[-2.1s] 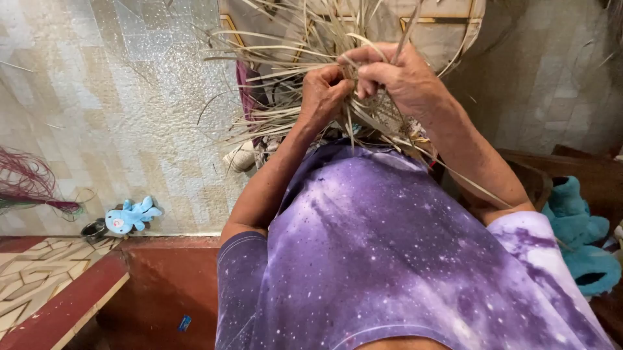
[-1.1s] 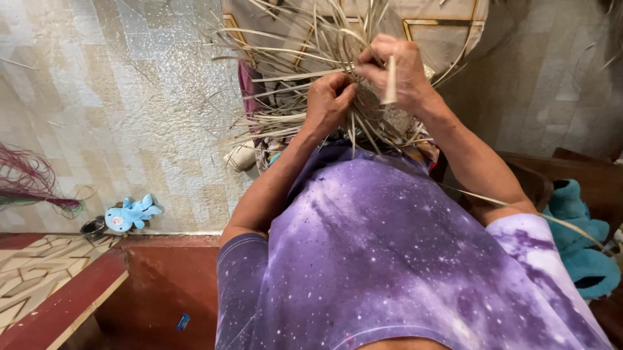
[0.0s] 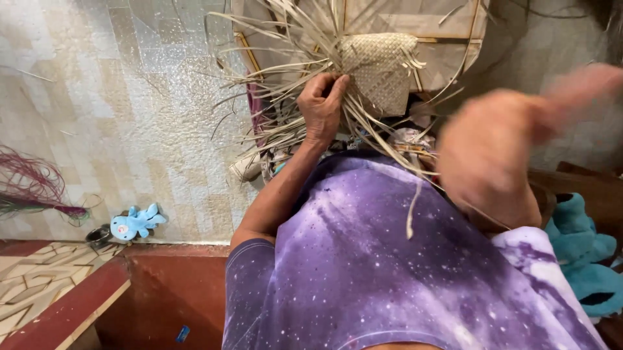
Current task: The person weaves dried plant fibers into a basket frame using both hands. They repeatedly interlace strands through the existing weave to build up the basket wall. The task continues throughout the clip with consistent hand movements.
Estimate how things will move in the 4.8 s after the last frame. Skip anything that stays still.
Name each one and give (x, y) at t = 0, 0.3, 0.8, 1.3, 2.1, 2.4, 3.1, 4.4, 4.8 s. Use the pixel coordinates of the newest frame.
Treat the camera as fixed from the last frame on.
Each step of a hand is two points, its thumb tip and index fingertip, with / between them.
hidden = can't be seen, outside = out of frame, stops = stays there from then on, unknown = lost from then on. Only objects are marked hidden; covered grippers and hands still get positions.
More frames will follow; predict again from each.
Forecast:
partly woven straw basket with loose strands: (360, 72) (362, 75) (358, 73) (358, 73) (357, 75) (356, 75) (359, 75) (354, 80) (355, 92)
left hand: (345, 78)/(342, 80) (349, 76)/(340, 74) (253, 25)/(236, 28) (332, 88)/(329, 80) (343, 76)/(337, 77) (342, 81)/(335, 71) (337, 68)/(332, 85) (331, 91)/(330, 88) (336, 98)/(333, 104)
right hand: (612, 77)/(511, 183) (356, 115)/(363, 115) (360, 114)/(360, 118) (360, 112)/(362, 114) (354, 80)/(340, 67) (349, 75)/(335, 77) (344, 122)/(338, 117) (348, 106)/(348, 102) (338, 86)/(336, 83)

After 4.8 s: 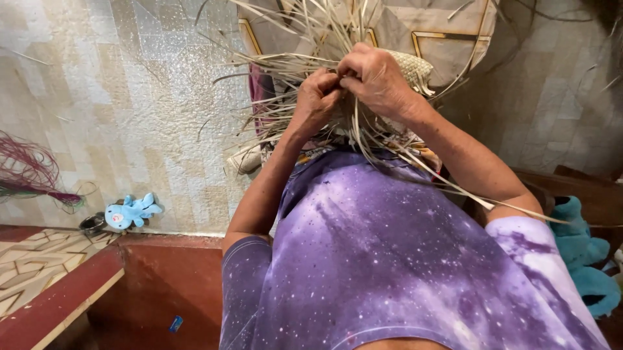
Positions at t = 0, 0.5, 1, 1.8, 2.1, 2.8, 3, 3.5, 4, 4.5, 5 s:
partly woven straw basket with loose strands: (362, 86) (366, 95) (368, 91) (372, 99) stops
left hand: (342, 91)/(339, 97) (346, 88)/(350, 95) (351, 89)/(353, 94) (352, 99)/(351, 105) (361, 96)/(358, 94) (358, 98)/(359, 94) (352, 104)/(354, 99) (354, 102)/(355, 98) (358, 96)/(356, 104) (363, 97)/(363, 97) (360, 97)/(359, 99)
right hand: (345, 79)/(343, 76) (345, 71)/(360, 77) (351, 99)/(352, 103) (362, 81)/(361, 80) (375, 111)/(369, 103) (369, 109)/(361, 102) (369, 98)/(354, 93) (361, 88)/(355, 75) (371, 107)/(375, 108) (367, 112)/(371, 113) (369, 82)/(355, 78)

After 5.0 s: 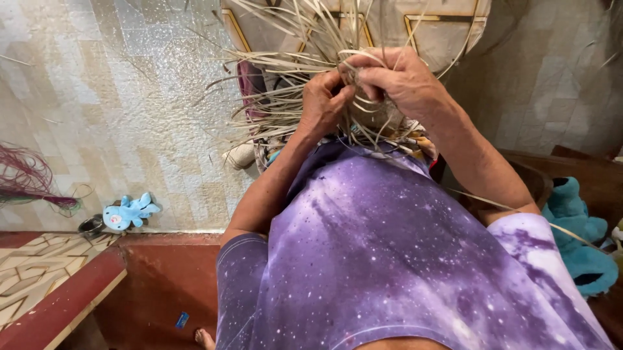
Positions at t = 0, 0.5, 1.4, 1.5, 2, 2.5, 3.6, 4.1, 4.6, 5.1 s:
left hand: (352, 88)/(350, 90) (350, 90)/(355, 81) (357, 83)/(351, 92) (349, 81)/(348, 94) (357, 84)/(347, 83) (364, 83)/(356, 79) (349, 70)/(338, 93) (345, 91)/(343, 89) (340, 93)/(346, 96) (342, 88)/(346, 86)
right hand: (359, 72)/(345, 69) (356, 80)/(350, 74) (357, 111)/(370, 101) (354, 118)/(360, 114) (359, 113)/(369, 115) (358, 92)/(350, 81) (368, 122)/(347, 110) (362, 100)/(362, 85) (345, 84)/(341, 81) (338, 74)/(344, 78)

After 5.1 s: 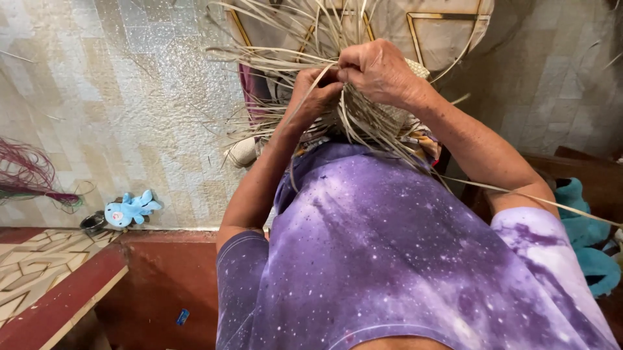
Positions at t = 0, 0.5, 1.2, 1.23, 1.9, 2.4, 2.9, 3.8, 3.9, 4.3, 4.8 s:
right hand: (340, 72)/(347, 76) (349, 79)/(349, 88) (366, 102)/(358, 104) (364, 104)/(358, 105) (370, 85)/(362, 98) (355, 76)/(351, 80) (340, 62)/(352, 68) (362, 106)/(366, 102) (368, 101)/(367, 100) (360, 80)/(351, 81) (362, 71)/(359, 70)

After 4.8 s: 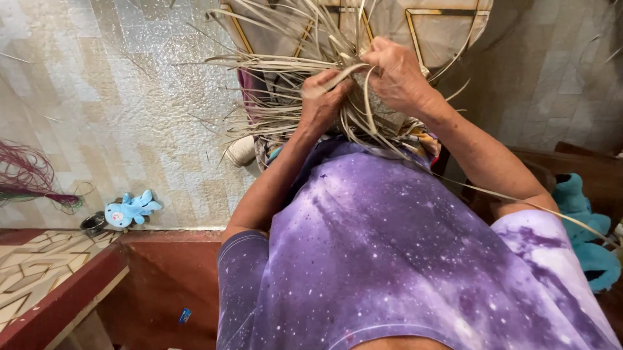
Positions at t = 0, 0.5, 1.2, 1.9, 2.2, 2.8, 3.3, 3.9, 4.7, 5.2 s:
partly woven straw basket with loose strands: (364, 87) (364, 88) (363, 69) (363, 74) (362, 73) (361, 71) (368, 71) (368, 76) (367, 83) (364, 78)
left hand: (351, 83)/(349, 87) (350, 79)/(346, 90) (350, 67)/(338, 87) (349, 71)/(346, 64) (276, 28)/(238, 23) (333, 97)/(322, 91) (357, 72)/(348, 71) (356, 75)/(355, 69) (345, 55)/(347, 81) (348, 83)/(345, 83)
right hand: (360, 68)/(357, 67) (351, 75)/(356, 67) (376, 116)/(372, 120) (355, 110)/(359, 112) (356, 109)/(362, 112) (353, 107)/(361, 113) (356, 96)/(359, 89) (369, 72)/(354, 70) (371, 56)/(361, 36) (360, 96)/(361, 100)

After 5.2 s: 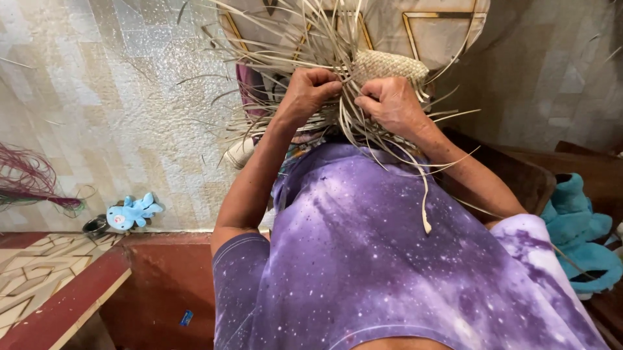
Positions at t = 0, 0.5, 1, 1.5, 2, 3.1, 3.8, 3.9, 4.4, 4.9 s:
right hand: (358, 101)/(359, 104) (342, 83)/(344, 80) (340, 71)/(340, 74) (345, 66)/(341, 68) (343, 97)/(340, 99) (359, 82)/(347, 85) (352, 70)/(349, 73) (351, 68)/(349, 72) (352, 93)/(350, 101) (361, 94)/(362, 97)

